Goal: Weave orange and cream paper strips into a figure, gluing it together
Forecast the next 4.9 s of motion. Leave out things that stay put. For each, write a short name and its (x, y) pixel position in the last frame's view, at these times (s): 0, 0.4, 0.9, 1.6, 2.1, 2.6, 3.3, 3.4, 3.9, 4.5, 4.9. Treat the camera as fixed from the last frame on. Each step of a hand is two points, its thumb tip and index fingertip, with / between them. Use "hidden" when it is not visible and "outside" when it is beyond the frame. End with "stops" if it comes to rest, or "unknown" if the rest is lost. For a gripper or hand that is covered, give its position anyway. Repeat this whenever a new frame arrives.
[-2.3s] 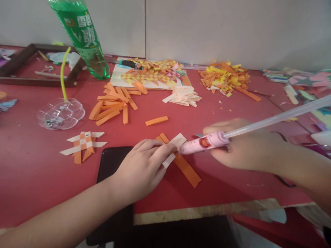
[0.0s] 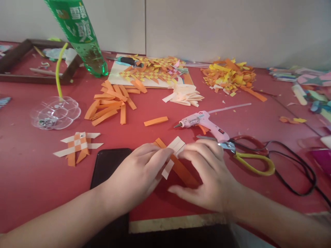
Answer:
folded orange paper strip: (156, 121) (156, 121) (156, 121) (156, 121) (156, 121) (156, 121) (156, 121) (156, 121) (153, 121) (178, 125) (195, 153)
left hand: (161, 167)/(173, 158) (163, 163)/(170, 166) (166, 166)/(176, 164) (168, 167)/(177, 163) (167, 168)/(175, 164) (166, 172)/(177, 162) (170, 174)/(180, 164) (174, 179)/(180, 163) (175, 185)/(180, 167) (167, 174)/(177, 168) (164, 160)/(168, 151)
right hand: (172, 185)/(180, 158) (183, 158)/(180, 159) (186, 153)/(183, 155) (186, 151)/(185, 154) (187, 151)/(193, 161) (192, 163)/(181, 162) (194, 159)/(183, 165) (194, 161)/(181, 166) (164, 121)/(155, 120) (193, 128)/(185, 130) (201, 155)/(199, 149)

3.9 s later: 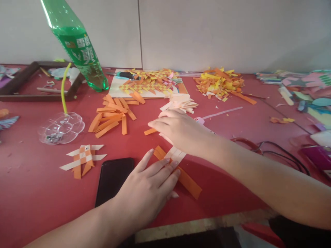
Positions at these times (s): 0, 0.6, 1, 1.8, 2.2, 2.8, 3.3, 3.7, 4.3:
orange and cream paper weave with long orange ends: (173, 161) (172, 161) (171, 164) (175, 148) (175, 155) (172, 152) (174, 149) (173, 147) (165, 145)
folded orange paper strip: (153, 130) (175, 134) (194, 158) (209, 184) stops
left hand: (177, 190)/(181, 173) (168, 180)/(177, 174) (165, 167)/(168, 158) (178, 151)/(169, 135) (177, 152)/(168, 142) (173, 149)/(163, 133) (172, 147)/(168, 138) (172, 146)/(171, 140) (168, 144)/(158, 130)
right hand: (162, 130)/(154, 129) (189, 136)/(182, 138) (200, 160)/(197, 154) (186, 148)/(184, 141) (187, 144)/(191, 135) (191, 149)/(185, 146) (184, 163)/(185, 170) (180, 166)/(180, 169) (197, 156)/(194, 152)

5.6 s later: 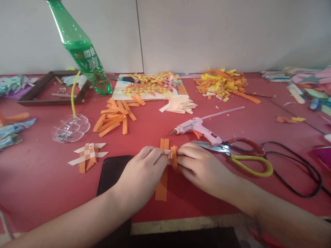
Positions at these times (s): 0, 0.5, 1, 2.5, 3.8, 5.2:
folded orange paper strip: (175, 158) (173, 179) (173, 175) (173, 170) stops
left hand: (160, 166)/(164, 164) (164, 163)/(175, 148) (162, 164)/(166, 161) (165, 171)/(167, 163) (165, 172)/(165, 162) (164, 170)/(167, 165)
right hand: (177, 163)/(176, 169) (175, 170)/(169, 160) (176, 173)/(167, 158) (177, 165)/(166, 154) (177, 166)/(167, 156) (202, 127)/(202, 126)

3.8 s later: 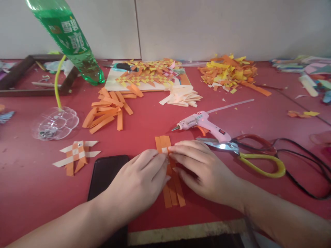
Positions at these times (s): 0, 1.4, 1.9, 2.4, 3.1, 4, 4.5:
pink hot glue gun: (200, 121) (199, 116) (218, 128) (206, 143) (199, 143) (198, 144) hidden
left hand: (166, 174)/(166, 162) (165, 172)/(168, 165) (162, 168)/(165, 164) (161, 169)/(165, 164) (164, 172)/(167, 163) (165, 173)/(167, 162) (167, 174)/(168, 163)
right hand: (180, 167)/(168, 155) (208, 122)/(208, 121) (212, 140)/(218, 140) (216, 147)/(223, 150) (210, 145)/(216, 154) (211, 144)/(216, 152) unknown

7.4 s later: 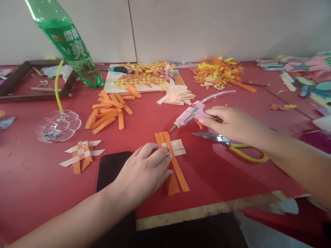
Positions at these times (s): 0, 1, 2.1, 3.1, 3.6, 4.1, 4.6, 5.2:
orange and cream paper weave with long orange ends: (168, 151) (167, 150) (166, 150) (166, 151) (167, 150) (167, 152) (167, 151) (177, 153)
left hand: (168, 167)/(169, 158) (166, 167)/(166, 161) (167, 167)/(167, 161) (170, 170)/(170, 159) (161, 162)/(169, 153) (145, 162)/(158, 162) (145, 152)/(151, 151) (166, 182)/(163, 131)

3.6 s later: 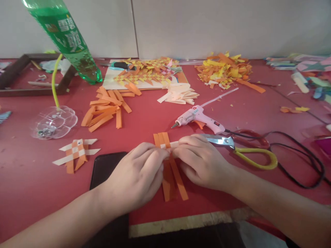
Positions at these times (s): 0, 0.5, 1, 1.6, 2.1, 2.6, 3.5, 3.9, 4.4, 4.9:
orange and cream paper weave with long orange ends: (165, 152) (166, 154) (166, 153) (176, 156) (169, 140) (170, 135) (171, 136) (167, 142) (163, 146) (168, 147)
left hand: (159, 165)/(168, 156) (141, 166)/(154, 167) (141, 154)/(148, 154) (161, 193)/(162, 132) (163, 139)/(155, 138) (154, 140)/(164, 144) (156, 141)/(164, 146) (164, 140)/(157, 131) (168, 140)/(158, 125) (169, 146)/(162, 127)
right hand: (184, 157)/(174, 158) (185, 160)/(174, 158) (184, 171)/(170, 168) (186, 146)/(185, 143) (212, 128)/(205, 108) (196, 139)/(195, 143) (191, 145)/(189, 148) (190, 147)/(186, 149) (197, 158)/(186, 163) (180, 153)/(186, 155)

